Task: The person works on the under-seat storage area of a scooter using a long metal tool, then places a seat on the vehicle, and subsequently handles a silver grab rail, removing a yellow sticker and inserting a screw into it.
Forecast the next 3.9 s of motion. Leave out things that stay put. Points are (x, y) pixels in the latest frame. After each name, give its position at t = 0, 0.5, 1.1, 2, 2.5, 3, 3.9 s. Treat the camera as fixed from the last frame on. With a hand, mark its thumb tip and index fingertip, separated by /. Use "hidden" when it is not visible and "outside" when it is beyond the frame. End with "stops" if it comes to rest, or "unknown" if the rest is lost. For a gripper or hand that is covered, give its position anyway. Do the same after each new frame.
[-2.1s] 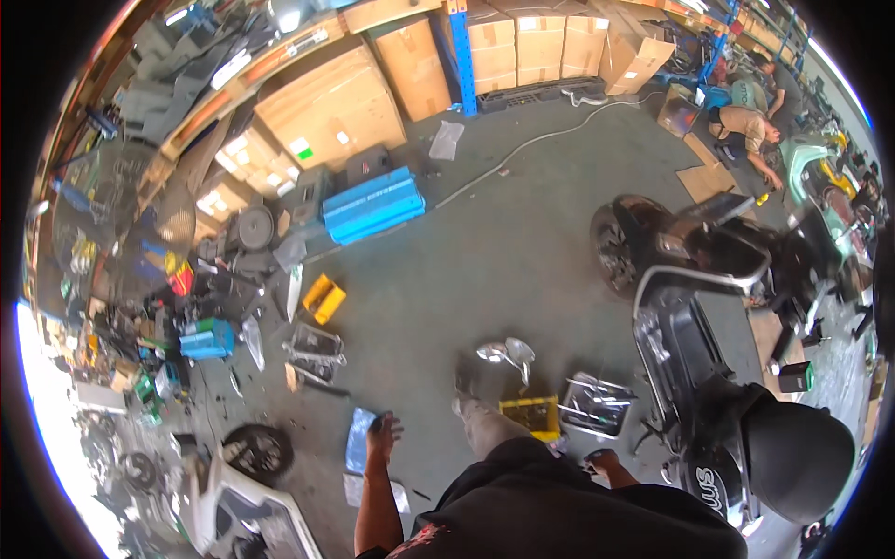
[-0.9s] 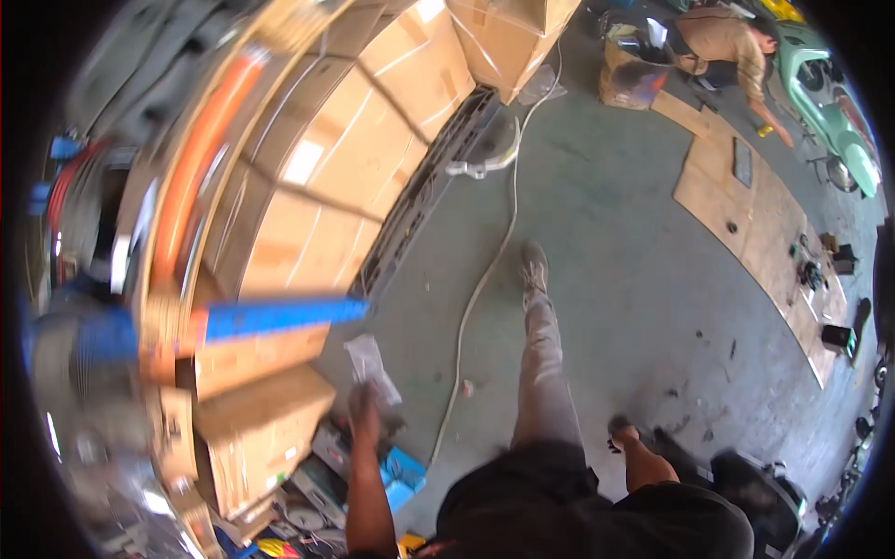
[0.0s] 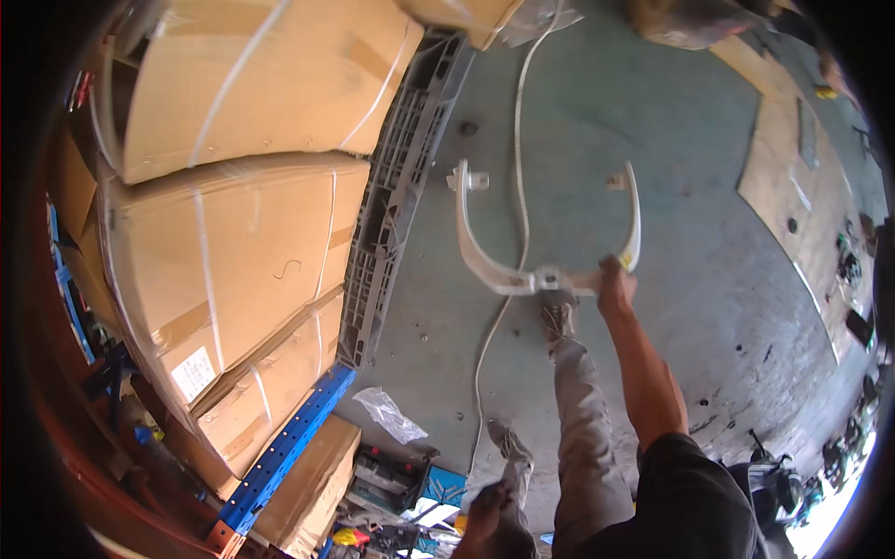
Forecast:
silver U-shaped grab rail: (543, 281) hidden hidden outside outside outside outside
left hand: (500, 491)/(504, 486) outside unknown
right hand: (603, 257)/(601, 264) outside outside outside outside outside outside

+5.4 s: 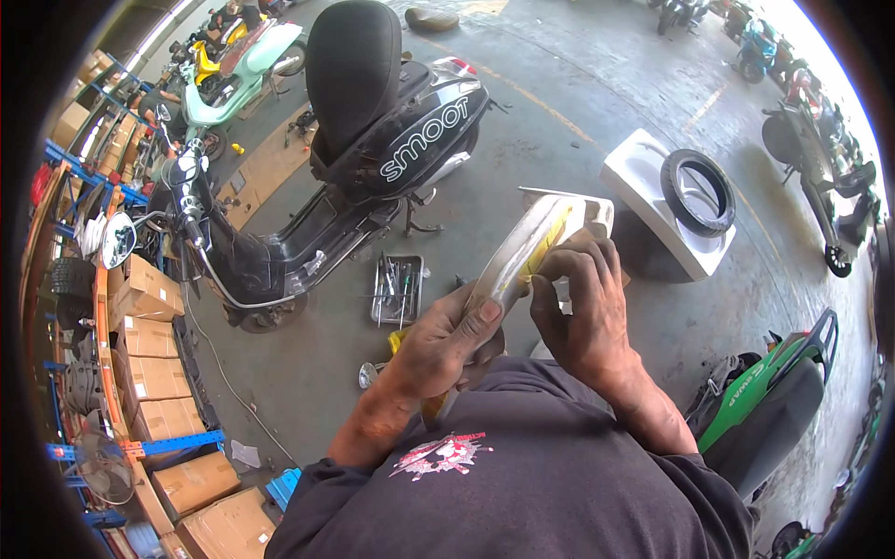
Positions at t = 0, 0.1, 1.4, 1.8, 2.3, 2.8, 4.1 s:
silver U-shaped grab rail: (536, 235) (526, 225) (513, 220) (506, 213) (507, 207) (474, 183) (393, 232)
left hand: (491, 301)/(513, 306) (480, 292)/(502, 288) (436, 337)/(461, 319) (473, 343)/(475, 325) (458, 322)/(471, 329) (427, 293)/(460, 271) (417, 239)/(451, 247)
right hand: (536, 287)/(548, 262) (533, 270)/(546, 246) (546, 257)/(552, 234) (522, 237)/(526, 231) (507, 267)/(513, 257) (571, 281)/(582, 273) (484, 233)/(473, 207)

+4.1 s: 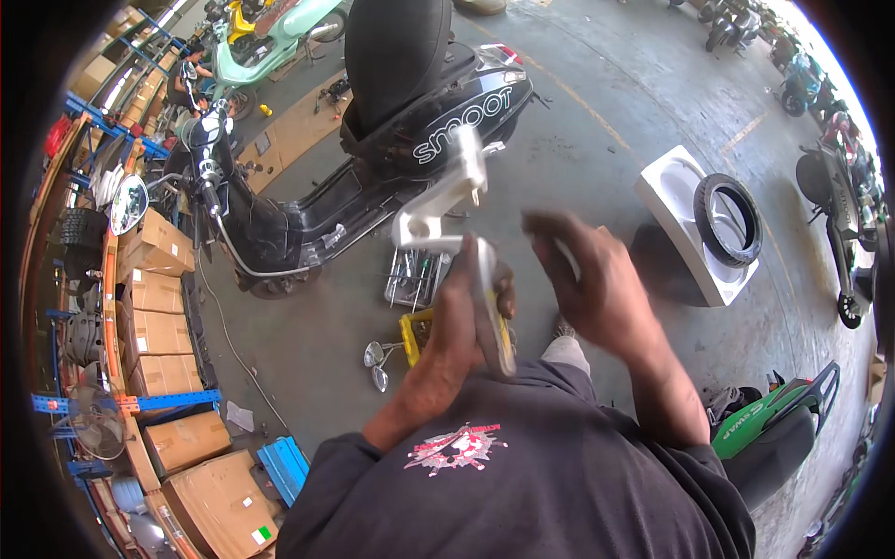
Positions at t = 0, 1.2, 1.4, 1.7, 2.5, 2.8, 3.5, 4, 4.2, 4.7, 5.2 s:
silver U-shaped grab rail: (436, 226) (390, 280) (388, 284) (375, 290) (365, 289) (374, 280) (390, 275) (400, 271) (407, 267) (493, 254) (564, 223)
left hand: (462, 239)/(495, 252) (489, 294)/(490, 278) (487, 297)/(489, 279) (477, 294)/(481, 276) (419, 301)/(448, 274) (371, 287)/(423, 265) (364, 271)/(407, 256) (388, 280)/(440, 265) (399, 287)/(455, 270) (476, 339)/(511, 318) (500, 299)/(499, 280)
right hand: (540, 251)/(531, 220) (521, 338)/(524, 338) (523, 336)/(523, 332) (523, 344)/(519, 331) (540, 338)/(543, 333) (600, 544)/(588, 523) (633, 315)/(637, 316) (645, 303)/(637, 295) (648, 302)/(636, 295) (674, 203)/(619, 218) (530, 291)/(547, 252)

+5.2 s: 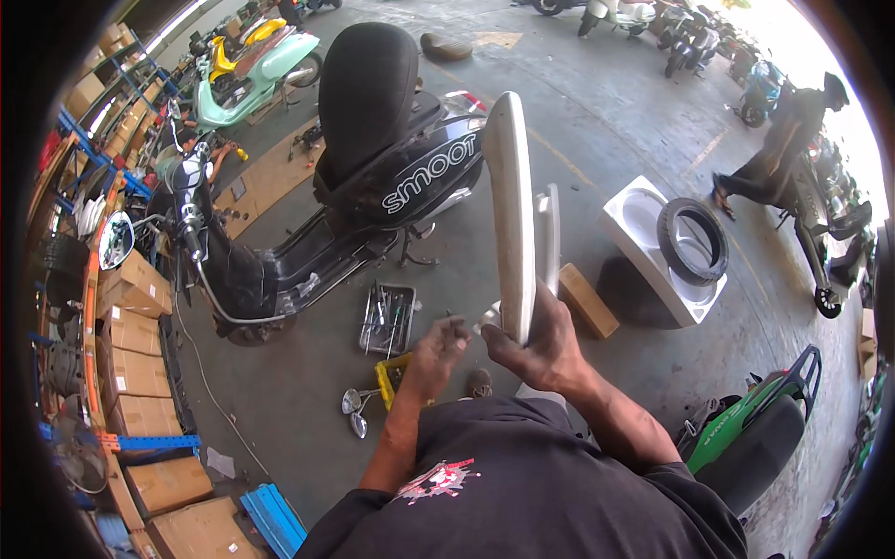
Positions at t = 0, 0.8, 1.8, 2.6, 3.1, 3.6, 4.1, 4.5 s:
silver U-shaped grab rail: (517, 266) (521, 324) (535, 337) (513, 292) (499, 295) (478, 306) (476, 329) (481, 340)
left hand: (467, 341)/(465, 323) (332, 323)/(350, 343) (457, 299)/(489, 273) (378, 232)/(402, 267) (382, 235)/(402, 279) (378, 266)/(409, 311) (381, 283)/(414, 334) (378, 291)/(411, 344)
right hand: (490, 330)/(504, 293) (566, 326)/(568, 306) (557, 383)/(570, 353) (520, 340)/(535, 294) (519, 322)/(538, 273) (506, 327)/(503, 305) (510, 338)/(503, 325) (519, 348)/(510, 338)

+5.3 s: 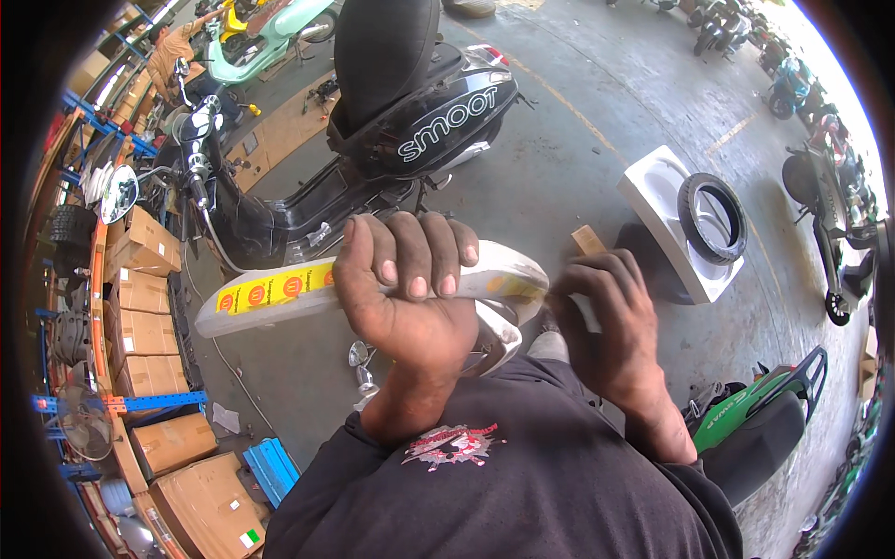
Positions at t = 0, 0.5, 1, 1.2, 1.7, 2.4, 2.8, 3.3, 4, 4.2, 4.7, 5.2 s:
silver U-shaped grab rail: (503, 279) (478, 255) (462, 251) (452, 251) (448, 269) (469, 251) (479, 253) (490, 253) (493, 255) (496, 257) (504, 272) (548, 276)
left hand: (346, 218)/(383, 274) (299, 193)/(314, 246) (280, 197)/(298, 247) (274, 212)/(296, 260) (281, 255)/(305, 300) (288, 238)/(322, 282) (297, 236)/(332, 285) (307, 232)/(340, 278) (333, 237)/(367, 282) (343, 240)/(379, 286) (342, 219)/(358, 261) (495, 290)/(495, 262)
right hand: (558, 301)/(564, 280) (643, 271)/(640, 271) (637, 270)/(624, 281) (638, 273)/(629, 274) (593, 283)/(592, 285) (590, 253)/(571, 248) (600, 260)/(580, 250) (620, 276)/(599, 260) (615, 282)/(593, 261) (608, 281)/(589, 261) (519, 308)/(531, 262) (571, 313)/(552, 285)

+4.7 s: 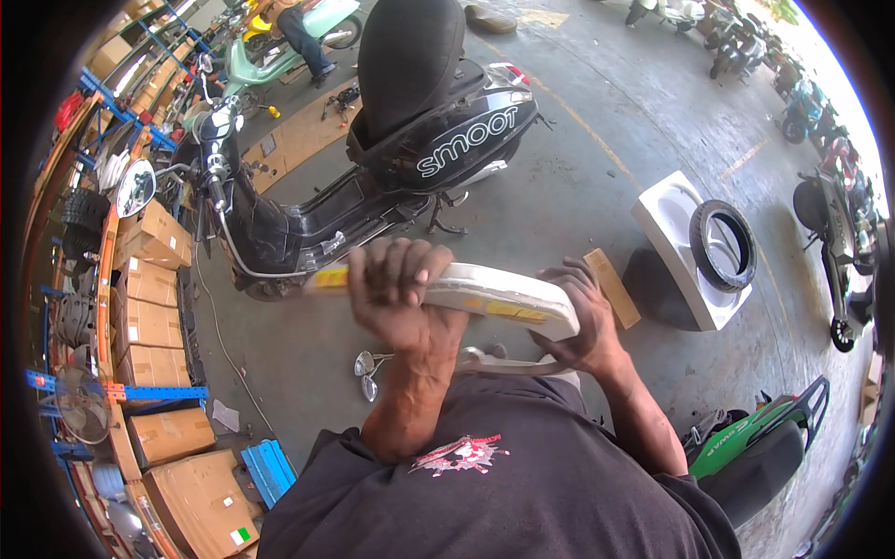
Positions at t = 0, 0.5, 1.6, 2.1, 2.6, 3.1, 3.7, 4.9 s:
silver U-shaped grab rail: (517, 302) (559, 306) (540, 307) (546, 319) (555, 310) (559, 313) (546, 278) (512, 206)
left hand: (361, 242)/(375, 285) (508, 318)/(508, 290) (522, 313)/(518, 314) (519, 330)/(529, 322) (554, 338)/(550, 305) (538, 348)/(546, 303) (539, 332)/(531, 267) (444, 236)/(502, 245)
right hand: (529, 335)/(544, 291) (580, 342)/(562, 313) (547, 347)/(545, 323) (559, 353)/(554, 326) (580, 319)/(562, 298) (588, 319)/(566, 299) (577, 283)/(547, 260) (513, 294)/(505, 271)

